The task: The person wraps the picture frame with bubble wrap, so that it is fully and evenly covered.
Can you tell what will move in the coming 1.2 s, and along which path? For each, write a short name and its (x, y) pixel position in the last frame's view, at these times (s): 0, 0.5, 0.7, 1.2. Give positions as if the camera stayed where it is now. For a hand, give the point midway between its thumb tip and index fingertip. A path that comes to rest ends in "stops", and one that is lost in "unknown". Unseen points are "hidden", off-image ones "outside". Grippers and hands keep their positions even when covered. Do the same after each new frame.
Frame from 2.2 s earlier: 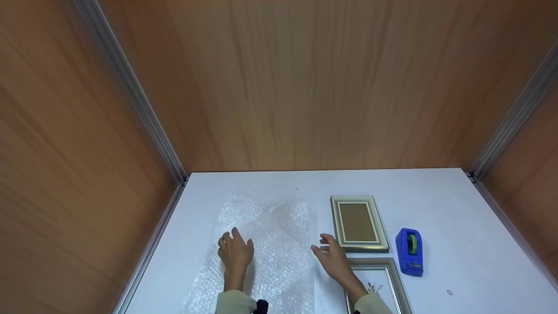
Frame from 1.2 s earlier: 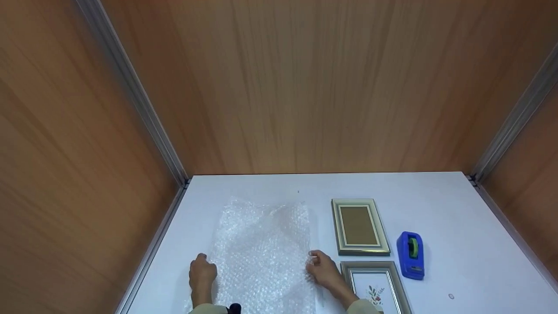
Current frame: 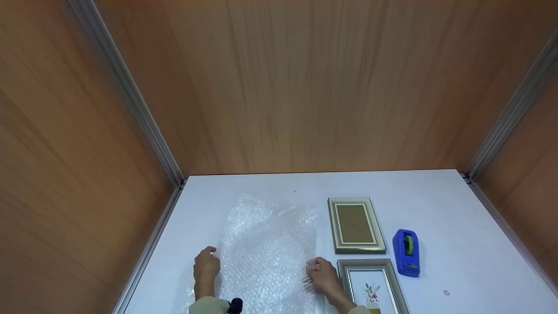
left hand: (209, 254) (211, 251) (212, 249) (244, 238)
right hand: (303, 269) (304, 269) (311, 262) (330, 248)

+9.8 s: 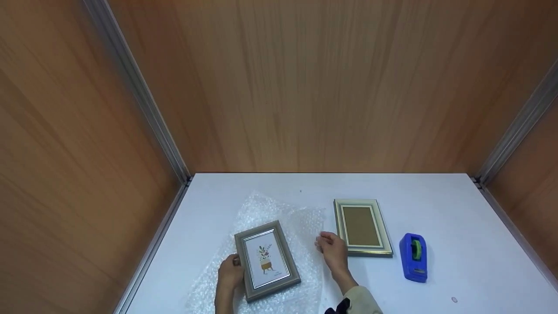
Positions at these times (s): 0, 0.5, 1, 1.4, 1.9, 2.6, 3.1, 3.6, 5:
left hand: (235, 262) (234, 263) (234, 264) (234, 264) (234, 263) (218, 266) unknown
right hand: (316, 236) (305, 236) (287, 242) (274, 250) (270, 259) (268, 263) (267, 268) stops

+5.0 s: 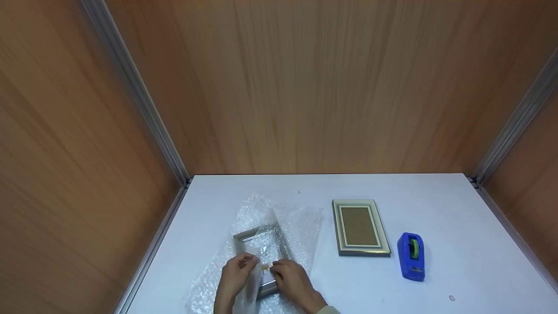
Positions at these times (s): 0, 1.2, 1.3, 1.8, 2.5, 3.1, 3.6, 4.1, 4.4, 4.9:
left hand: (254, 259) (265, 269) (267, 271) (268, 276) (269, 276) (267, 278) (263, 276) unknown
right hand: (268, 271) (275, 260) (276, 259) (287, 272) outside outside (285, 283) (277, 257) stops

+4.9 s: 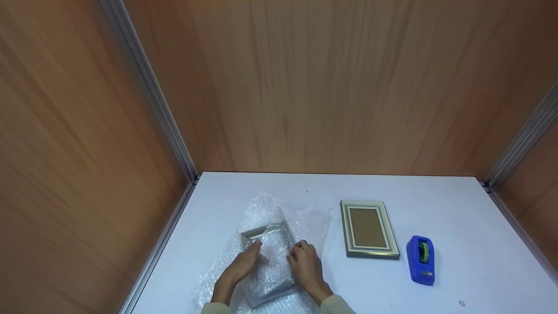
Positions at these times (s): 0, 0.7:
left hand: (256, 241) (249, 229)

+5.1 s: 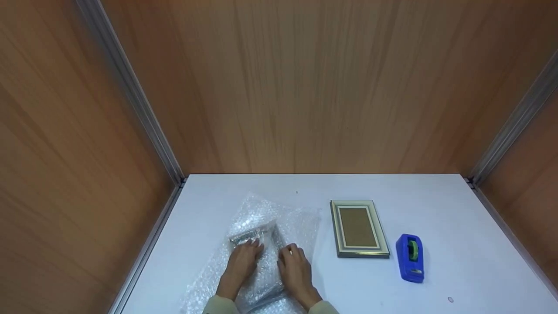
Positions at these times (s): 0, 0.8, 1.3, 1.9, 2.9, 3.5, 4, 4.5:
right hand: (275, 256) (275, 257) (284, 261) (327, 264) (412, 260) (411, 265) stops

